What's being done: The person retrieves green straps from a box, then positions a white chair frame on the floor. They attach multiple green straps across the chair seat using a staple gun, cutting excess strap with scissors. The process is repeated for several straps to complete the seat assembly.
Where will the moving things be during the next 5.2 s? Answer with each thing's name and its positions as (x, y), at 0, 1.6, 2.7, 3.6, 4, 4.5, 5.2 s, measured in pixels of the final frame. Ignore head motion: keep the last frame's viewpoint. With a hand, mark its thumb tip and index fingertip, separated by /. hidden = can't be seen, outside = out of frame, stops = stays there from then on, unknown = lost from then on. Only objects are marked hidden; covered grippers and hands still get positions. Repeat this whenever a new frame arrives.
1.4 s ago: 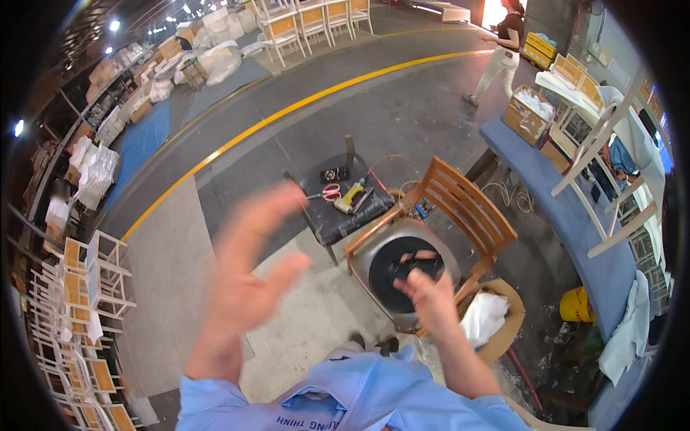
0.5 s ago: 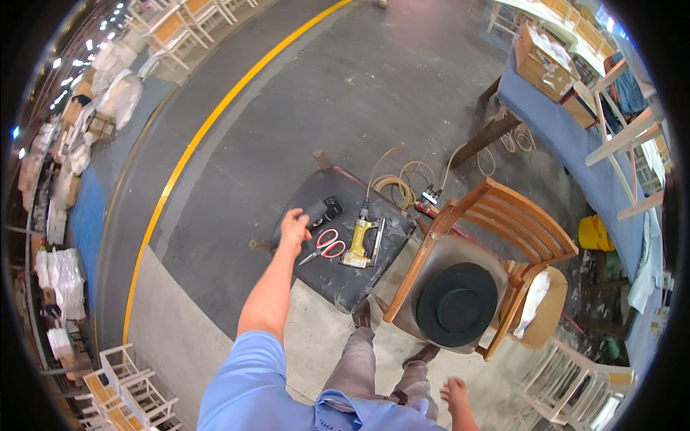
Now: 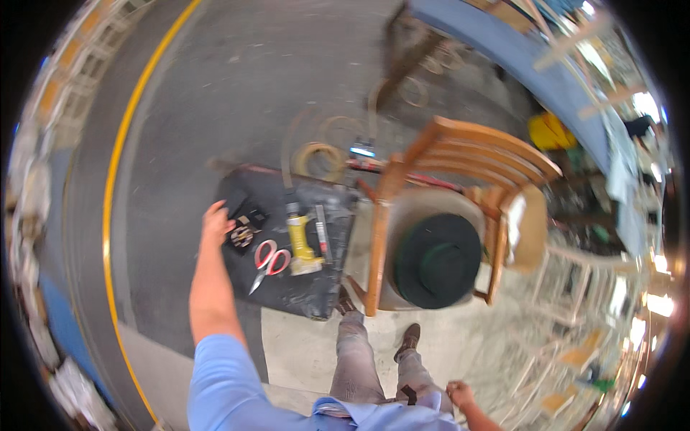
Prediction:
cardboard box with white cloth: (523, 228) (536, 236) (508, 230) (503, 229) (499, 229) (496, 231) (512, 228)
cardboard carton of staple boxes: hidden (558, 257) (522, 221) (523, 220) (530, 223) stops
left hand: (228, 207)/(226, 195) (549, 267)/(536, 261) (532, 248)/(526, 248) (535, 246)/(529, 241) (537, 243)/(528, 235) (537, 247)/(527, 238) (534, 248)/(529, 246)
right hand: (444, 386)/(446, 382) (516, 364)/(512, 364) (504, 242)/(499, 238) (498, 237)/(499, 235) (500, 256)/(494, 257) (485, 232)/(483, 225) (532, 250)/(536, 241)

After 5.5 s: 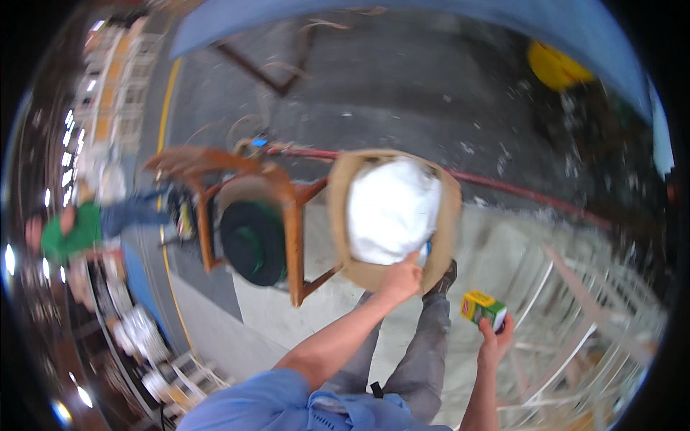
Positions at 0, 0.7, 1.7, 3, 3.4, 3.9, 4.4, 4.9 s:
cardboard box with white cloth: (394, 221) (367, 210) (367, 210) (367, 210) (367, 210) (367, 210) hidden hidden
green and yellow staple box: (484, 310) (310, 386) (229, 358) (245, 374) (208, 348) (164, 313) (143, 312) (141, 337)
small roll of green strap: (244, 249) (244, 249) (281, 230) (300, 286) (300, 303) stops
left hand: (420, 270)/(417, 255) (332, 395)/(308, 369) (234, 359)/(236, 353) (254, 373)/(257, 375) (224, 350)/(216, 344) (176, 320)/(175, 313) (149, 310)/(154, 306) (142, 331)/(150, 317)
right hand: (484, 320)/(500, 306) (322, 379)/(330, 361) (256, 238)/(281, 225) (247, 307)/(250, 284) (212, 343)/(219, 333) (169, 303)/(174, 295) (148, 311)/(151, 302) (145, 323)/(147, 322)

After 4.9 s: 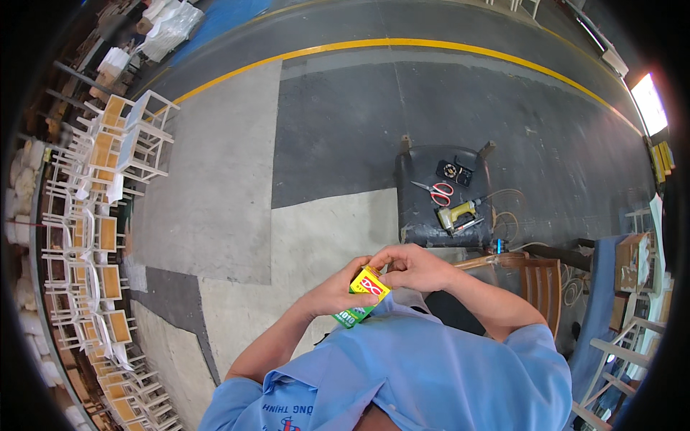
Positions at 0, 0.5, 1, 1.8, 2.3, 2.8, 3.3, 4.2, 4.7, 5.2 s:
green and yellow staple box: (361, 298) (388, 297) (403, 279) (410, 212) (415, 206) (431, 180) (428, 173) stops
left hand: (380, 300)/(378, 264) (399, 314)/(384, 283) (403, 298)/(405, 270) (407, 225)/(409, 203) (411, 217)/(415, 198) (424, 184)/(436, 175) (418, 206)/(425, 188) (331, 405)/(332, 399) outside outside
right hand: (383, 281)/(370, 267) (399, 301)/(390, 284) (424, 280)/(413, 269) (444, 200)/(443, 193) (451, 185)/(452, 171) (457, 181)/(464, 169) (436, 270)/(441, 261) (287, 323)/(268, 308) (258, 373)/(255, 364) outside

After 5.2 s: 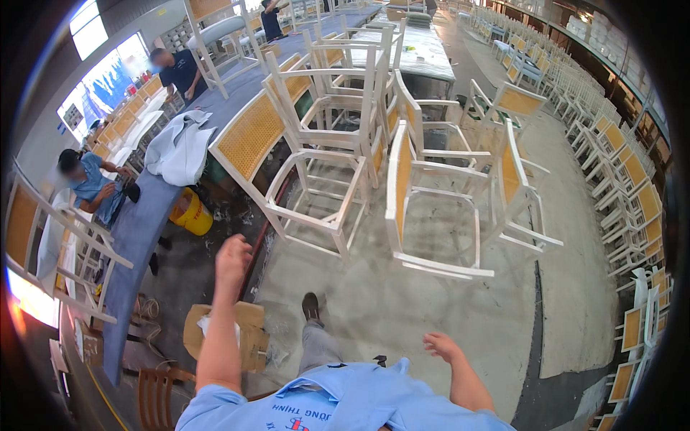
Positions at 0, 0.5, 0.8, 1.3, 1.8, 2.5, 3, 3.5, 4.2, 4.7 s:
white chair frame with cane back: (296, 183) (286, 177) (284, 177) (273, 222) (312, 282) (377, 402) outside outside outside outside
left hand: (240, 240)/(245, 239) (219, 135)/(219, 144) (223, 132)/(224, 142) (187, 171)/(182, 167) (214, 216)/(218, 210) (301, 341)/(314, 321) outside unknown
right hand: (423, 336)/(423, 336) (335, 225)/(345, 233) (334, 219)/(342, 224) (313, 304)/(325, 304) (331, 381)/(343, 381) outside outside outside outside outside

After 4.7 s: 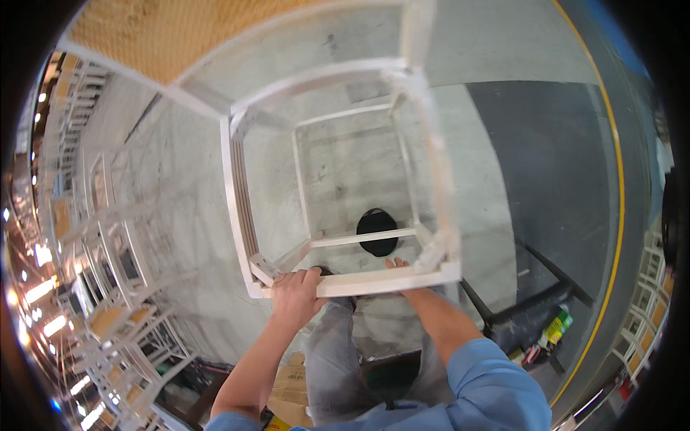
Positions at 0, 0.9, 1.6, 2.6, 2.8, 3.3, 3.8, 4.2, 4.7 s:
small roll of green strap: (377, 232) (373, 264) (373, 316) (363, 410) (353, 401) (380, 368) (388, 334) (385, 344) hidden
white chair frame with cane back: (329, 151) (336, 214) (319, 242) (272, 274) stops
left hand: (325, 295)/(317, 276) (322, 291)/(316, 275) (356, 287)/(335, 280) (355, 412)/(330, 390) (338, 430)/(316, 406) (388, 336)/(378, 311) (389, 314)/(380, 285) (394, 354)/(390, 335) (369, 376)/(360, 347)
right hand: (381, 286)/(384, 259) (379, 266)/(391, 246) (390, 312)/(387, 292) (408, 386)/(389, 364) (416, 359)/(418, 342) (475, 347)/(467, 338) (436, 301)/(431, 291) (413, 316)/(404, 298) (350, 373)/(335, 350)

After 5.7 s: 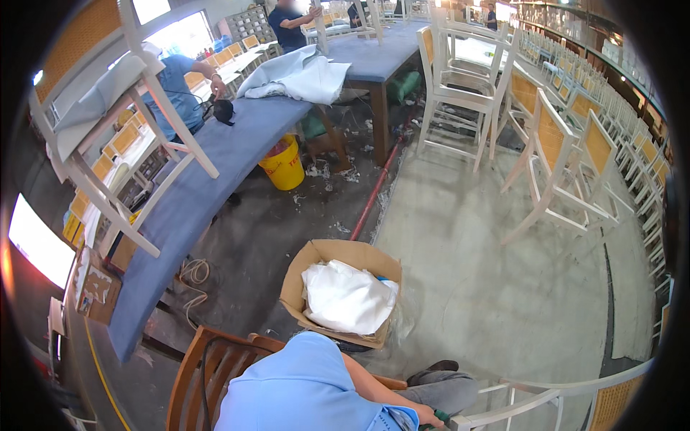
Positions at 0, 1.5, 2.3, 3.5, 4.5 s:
white chair frame with cane back: (561, 404) (561, 404) outside outside outside
left hand: (447, 421)/(442, 428) outside outside outside outside

